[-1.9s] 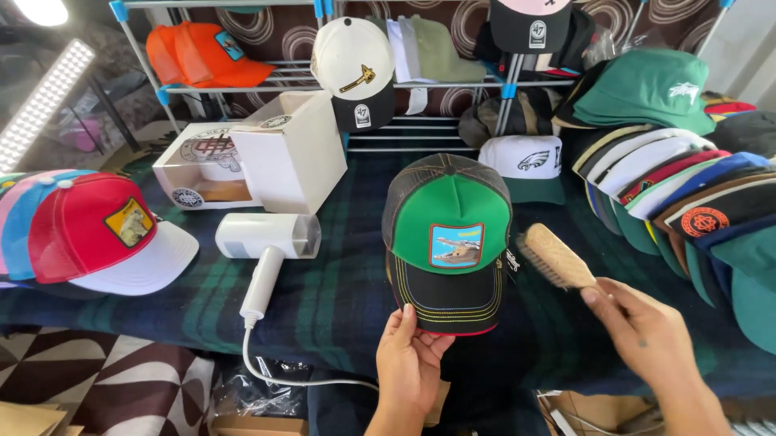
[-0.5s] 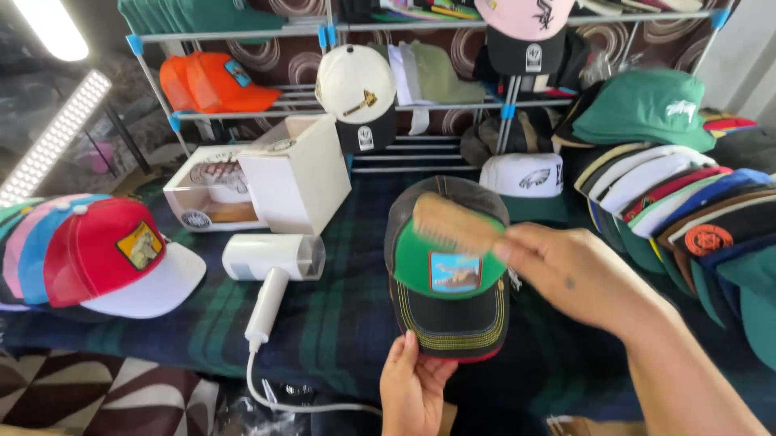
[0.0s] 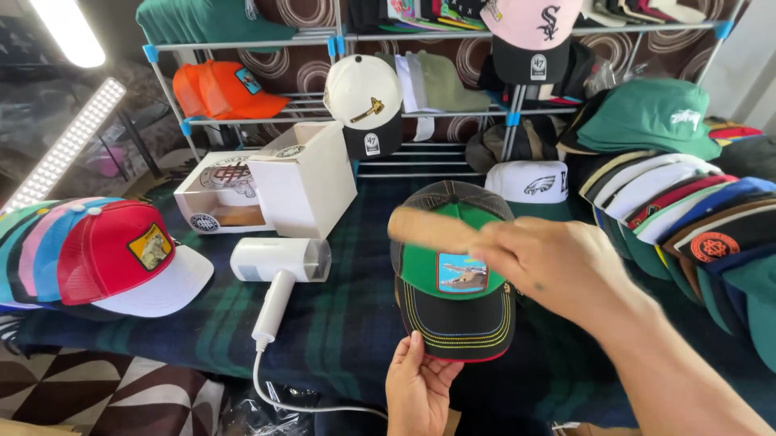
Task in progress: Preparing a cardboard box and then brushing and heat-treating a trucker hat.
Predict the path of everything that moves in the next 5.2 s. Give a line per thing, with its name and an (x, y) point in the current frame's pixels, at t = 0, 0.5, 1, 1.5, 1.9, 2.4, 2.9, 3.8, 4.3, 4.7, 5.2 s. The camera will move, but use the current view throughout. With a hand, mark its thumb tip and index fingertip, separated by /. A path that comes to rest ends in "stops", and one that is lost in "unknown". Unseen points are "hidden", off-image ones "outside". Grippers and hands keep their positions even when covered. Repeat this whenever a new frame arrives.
wooden bristle brush: (433, 231) (515, 203) (585, 240) (535, 232) (557, 213) (531, 241) (482, 205) (516, 239) (521, 232) (524, 213) (530, 266)
left hand: (416, 334)/(424, 341) (412, 334)/(423, 338) (414, 335)/(424, 338) (412, 333)/(410, 339) (446, 183)/(446, 173) (428, 184)/(434, 179) (428, 184)/(430, 183) (422, 187)/(415, 179) stops
right hand: (478, 269)/(486, 263) (541, 248)/(555, 239) (605, 282)/(612, 267) (554, 265)/(549, 281) (565, 260)/(552, 253) (551, 268)/(552, 286) (533, 242)/(526, 216) (527, 235)/(521, 246) (540, 233)/(535, 243) (541, 256)/(530, 239) (548, 292)/(539, 276)

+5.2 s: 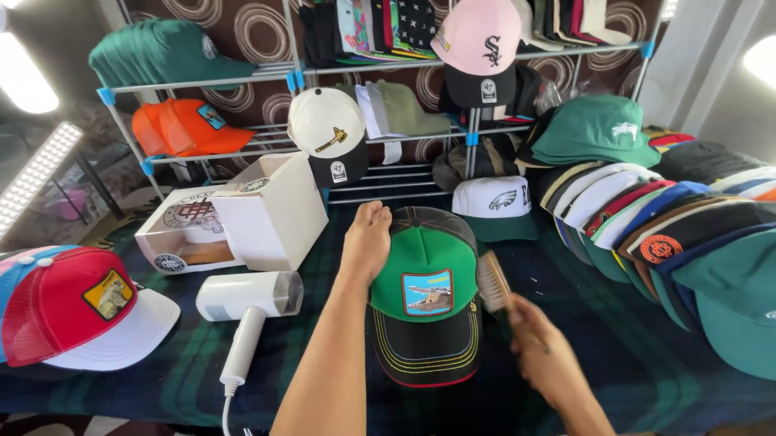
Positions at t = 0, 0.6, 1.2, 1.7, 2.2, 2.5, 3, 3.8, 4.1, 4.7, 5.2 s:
wooden bristle brush: (495, 283) (479, 245) (497, 274) (448, 248) (477, 230) (489, 287) (422, 151) (474, 199) (410, 201) (417, 200) (445, 208)
left hand: (383, 211)/(381, 205) (383, 211)/(379, 205) (383, 211)/(380, 206) (378, 220)/(376, 216) (385, 213)/(379, 207) (380, 211)/(378, 206) (422, 196)/(416, 167) (447, 204)/(447, 186) (395, 213)/(376, 223) (397, 204)/(394, 205) (424, 202)/(422, 199)
right hand: (513, 308)/(504, 293) (503, 254)/(490, 275) (509, 316)/(508, 295) (494, 291)/(485, 264) (505, 249)/(494, 241) (509, 300)/(497, 289) (426, 264)/(432, 220) (412, 273)/(405, 263) stops

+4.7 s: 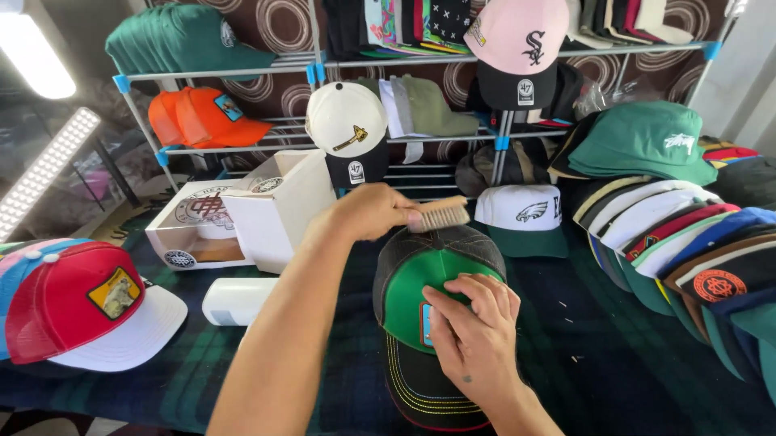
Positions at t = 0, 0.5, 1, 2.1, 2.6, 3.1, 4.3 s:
wooden bristle brush: (439, 214) (470, 226) (435, 216) (342, 282) (403, 255) (368, 254) (366, 299)
left hand: (416, 219)/(413, 219) (447, 219)/(445, 213) (390, 227)/(400, 218) (337, 321)/(333, 291) (381, 305)/(372, 266) (357, 302)/(349, 269) (352, 294)/(351, 292)
right hand: (434, 308)/(423, 294) (432, 306)/(423, 294) (462, 286)/(449, 280) (456, 257)/(450, 231) (457, 255)/(454, 231) (457, 255)/(457, 230) (468, 249)/(466, 238)

